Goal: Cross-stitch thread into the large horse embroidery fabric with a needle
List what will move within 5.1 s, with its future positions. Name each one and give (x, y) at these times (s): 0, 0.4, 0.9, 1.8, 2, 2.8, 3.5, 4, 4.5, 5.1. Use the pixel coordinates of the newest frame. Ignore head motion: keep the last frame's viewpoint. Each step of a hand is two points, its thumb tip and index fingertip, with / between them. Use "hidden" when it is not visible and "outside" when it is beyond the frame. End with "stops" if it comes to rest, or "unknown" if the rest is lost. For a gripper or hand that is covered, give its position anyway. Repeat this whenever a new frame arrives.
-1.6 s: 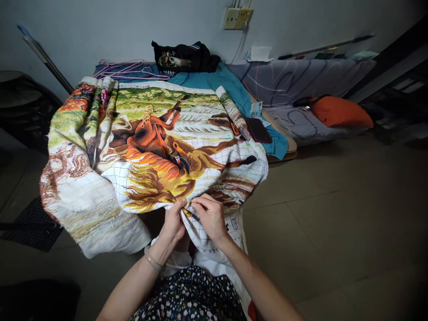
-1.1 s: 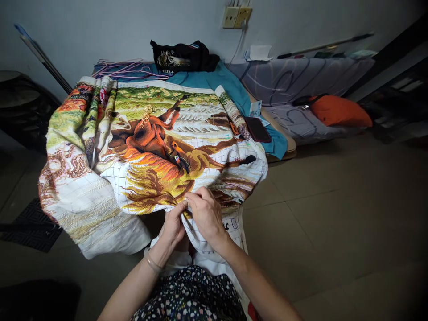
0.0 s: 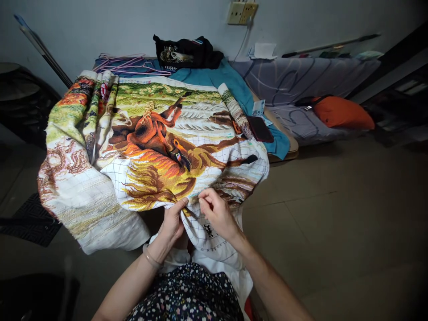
needle with yellow thread: (197, 198) (192, 200) (191, 199) (191, 198) (191, 198) (191, 198) (187, 209) (184, 218) (185, 210) (192, 200)
right hand: (201, 198)/(200, 200) (197, 201)/(190, 202) (196, 199)/(190, 200) (196, 196)/(191, 200) (195, 196)/(191, 200) (196, 196)/(190, 198) (192, 200)/(188, 201) (172, 242)/(173, 244) (187, 217)/(182, 220) (198, 200)/(190, 201)

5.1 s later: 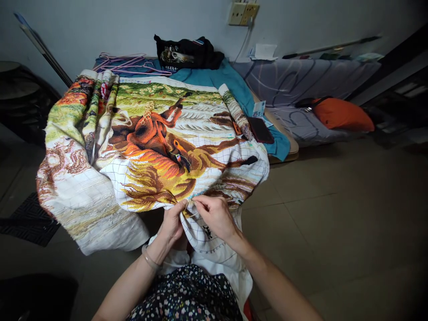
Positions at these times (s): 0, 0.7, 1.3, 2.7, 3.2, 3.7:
needle with yellow thread: (192, 201) (191, 198) (190, 198) (193, 212) (191, 201) (190, 201)
right hand: (198, 201)/(190, 202) (196, 197)/(192, 201) (197, 197)/(193, 201) (199, 211)/(193, 213) (196, 202)/(188, 202) (196, 202)/(189, 204)

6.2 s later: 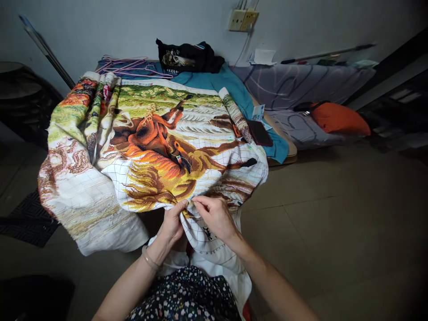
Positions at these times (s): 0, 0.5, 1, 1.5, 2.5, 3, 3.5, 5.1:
needle with yellow thread: (192, 201) (192, 200) (191, 199) (190, 199) (222, 176) (192, 202) (190, 202) (181, 213)
right hand: (197, 202)/(189, 202) (197, 200)/(189, 203) (195, 198)/(190, 200) (195, 197)/(188, 200) (216, 179)/(214, 182) (197, 202)/(189, 203) (195, 203)/(189, 204) (183, 219)/(179, 222)

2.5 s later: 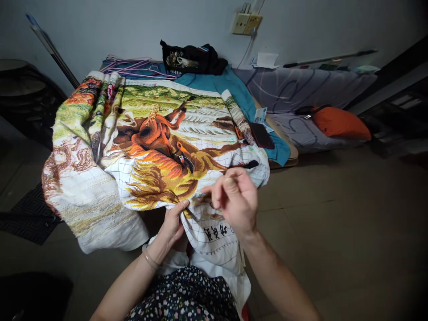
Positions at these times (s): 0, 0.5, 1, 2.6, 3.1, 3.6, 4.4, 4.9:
needle with yellow thread: (225, 177) (194, 203) (192, 202) (183, 213) (193, 202) (192, 202) (190, 204) (189, 200)
right hand: (219, 180)/(218, 183) (199, 203)/(191, 204) (197, 203)/(191, 204) (185, 219)/(181, 222) (197, 203)/(190, 203) (197, 202)/(191, 206) (195, 204)/(192, 208) (193, 199)/(189, 194)

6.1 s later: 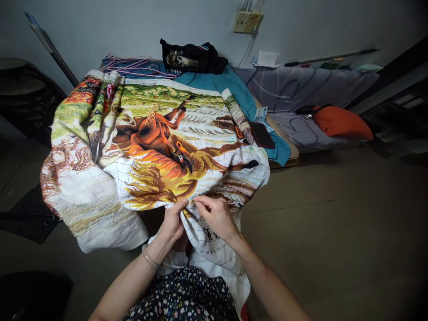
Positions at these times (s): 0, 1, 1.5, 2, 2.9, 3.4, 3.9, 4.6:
left hand: (189, 198)/(188, 196) (188, 200)/(186, 197) (187, 207)/(181, 207) (188, 204)/(185, 200) (189, 200)/(187, 196) (189, 201)/(186, 195) (189, 201)/(185, 193) (189, 200)/(185, 191)
right hand: (198, 201)/(190, 202) (197, 199)/(190, 199) (182, 212)/(176, 213) (190, 198)/(188, 202) (198, 200)/(194, 203) (196, 199)/(191, 202) (196, 197)/(193, 198) (191, 192)/(194, 196)

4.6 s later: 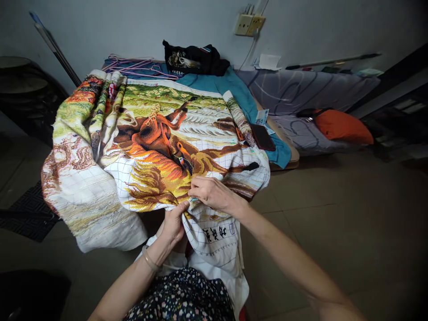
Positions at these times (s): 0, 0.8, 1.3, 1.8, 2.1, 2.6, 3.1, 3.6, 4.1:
needle with yellow thread: (189, 197) (184, 203) (190, 221) (193, 200) (193, 200) (191, 198) (190, 198) (187, 200) (188, 220)
left hand: (189, 201)/(185, 191) (184, 202)/(184, 203) (190, 200)/(187, 199) (190, 202)/(186, 190) (190, 202)/(186, 192) (190, 202)/(186, 189) (190, 202)/(186, 191) (188, 202)/(185, 201) (191, 202)/(186, 202)
right hand: (191, 193)/(194, 197) (189, 201)/(189, 203) (178, 249)/(183, 247) (200, 201)/(193, 201) (201, 201)/(196, 203) (198, 196)/(196, 198) (194, 194)/(197, 197) (193, 201)/(192, 202) (180, 251)/(185, 252)

